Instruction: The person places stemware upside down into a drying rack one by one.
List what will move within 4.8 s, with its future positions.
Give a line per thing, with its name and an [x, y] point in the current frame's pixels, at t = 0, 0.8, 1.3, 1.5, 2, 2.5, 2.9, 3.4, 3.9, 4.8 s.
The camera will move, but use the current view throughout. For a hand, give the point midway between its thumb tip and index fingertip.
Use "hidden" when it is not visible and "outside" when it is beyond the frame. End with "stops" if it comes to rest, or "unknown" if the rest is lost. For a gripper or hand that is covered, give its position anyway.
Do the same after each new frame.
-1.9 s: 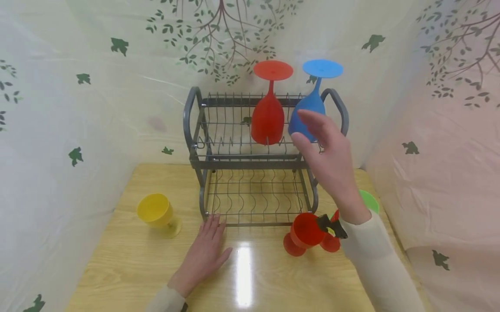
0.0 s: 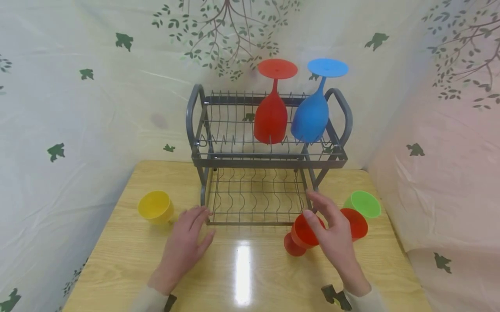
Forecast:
yellow plastic wine glass: [159, 211] [159, 211] [159, 211] [159, 211] [163, 211] [163, 216] [166, 219] [174, 220] [187, 220] [213, 214]
left hand: [212, 220] [183, 201] [172, 199] [171, 200] [171, 203] [168, 205] [168, 206] [171, 206] [176, 205] [188, 202]
right hand: [307, 203] [305, 208] [304, 209] [303, 210] [303, 210] [300, 210] [298, 209] [294, 207] [294, 208] [284, 207]

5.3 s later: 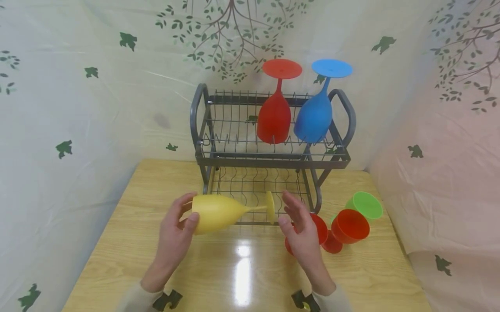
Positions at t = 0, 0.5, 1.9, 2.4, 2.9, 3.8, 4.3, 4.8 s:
yellow plastic wine glass: [223, 212] [233, 209] [251, 208] [250, 208] [252, 207] [262, 201] [265, 197] [269, 191]
left hand: [199, 203] [206, 203] [223, 203] [222, 204] [226, 205] [218, 202] [209, 187] [207, 176]
right hand: [283, 204] [282, 205] [266, 208] [264, 208] [264, 206] [275, 202] [280, 196] [283, 191]

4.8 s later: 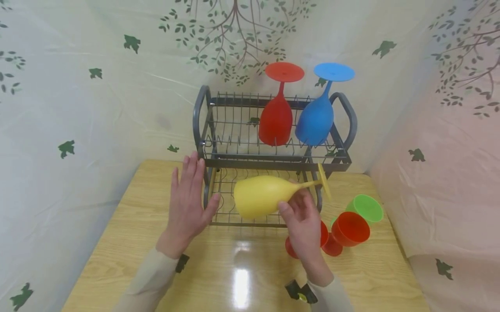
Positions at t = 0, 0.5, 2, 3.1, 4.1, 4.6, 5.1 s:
yellow plastic wine glass: [270, 193] [275, 185] [269, 138] [258, 107] [245, 101] [237, 103] [233, 107]
right hand: [284, 193] [289, 184] [286, 134] [267, 105] [249, 94] [238, 97] [235, 99]

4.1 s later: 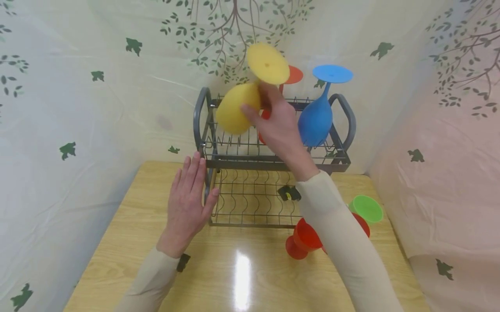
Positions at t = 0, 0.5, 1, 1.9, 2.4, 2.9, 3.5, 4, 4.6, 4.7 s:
yellow plastic wine glass: [245, 101] [237, 104] [233, 108] [231, 112] stops
right hand: [248, 95] [238, 98] [234, 100] [233, 103] [240, 103] [266, 105] [293, 125] [307, 155] [322, 193] [323, 197]

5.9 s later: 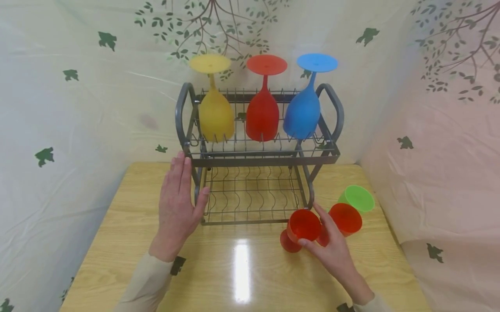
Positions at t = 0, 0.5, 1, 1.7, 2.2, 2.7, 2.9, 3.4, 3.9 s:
red plastic wine glass: [300, 231] [300, 231] [300, 230] [299, 230] [296, 227] [293, 223] [290, 222] [283, 227] [269, 229]
right hand: [306, 220] [308, 222] [309, 228] [306, 231] [303, 228] [300, 223] [297, 223] [287, 223] [271, 227]

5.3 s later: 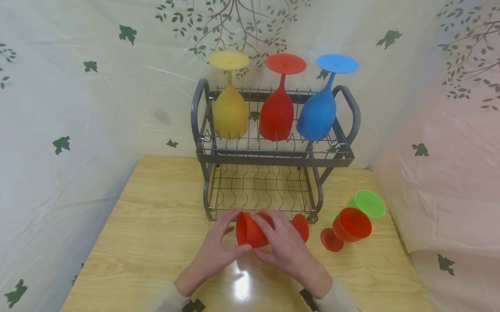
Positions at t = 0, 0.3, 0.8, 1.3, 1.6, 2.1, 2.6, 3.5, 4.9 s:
red plastic wine glass: [263, 229] [263, 229] [262, 226] [257, 221] [255, 218] [253, 215] [253, 214] [260, 216] [284, 207]
left hand: [248, 226] [249, 226] [243, 224] [236, 218] [232, 216] [229, 213] [230, 212] [236, 213] [235, 222]
right hand: [253, 231] [252, 232] [261, 227] [291, 214] [299, 209] [302, 212] [290, 213] [271, 214] [290, 207]

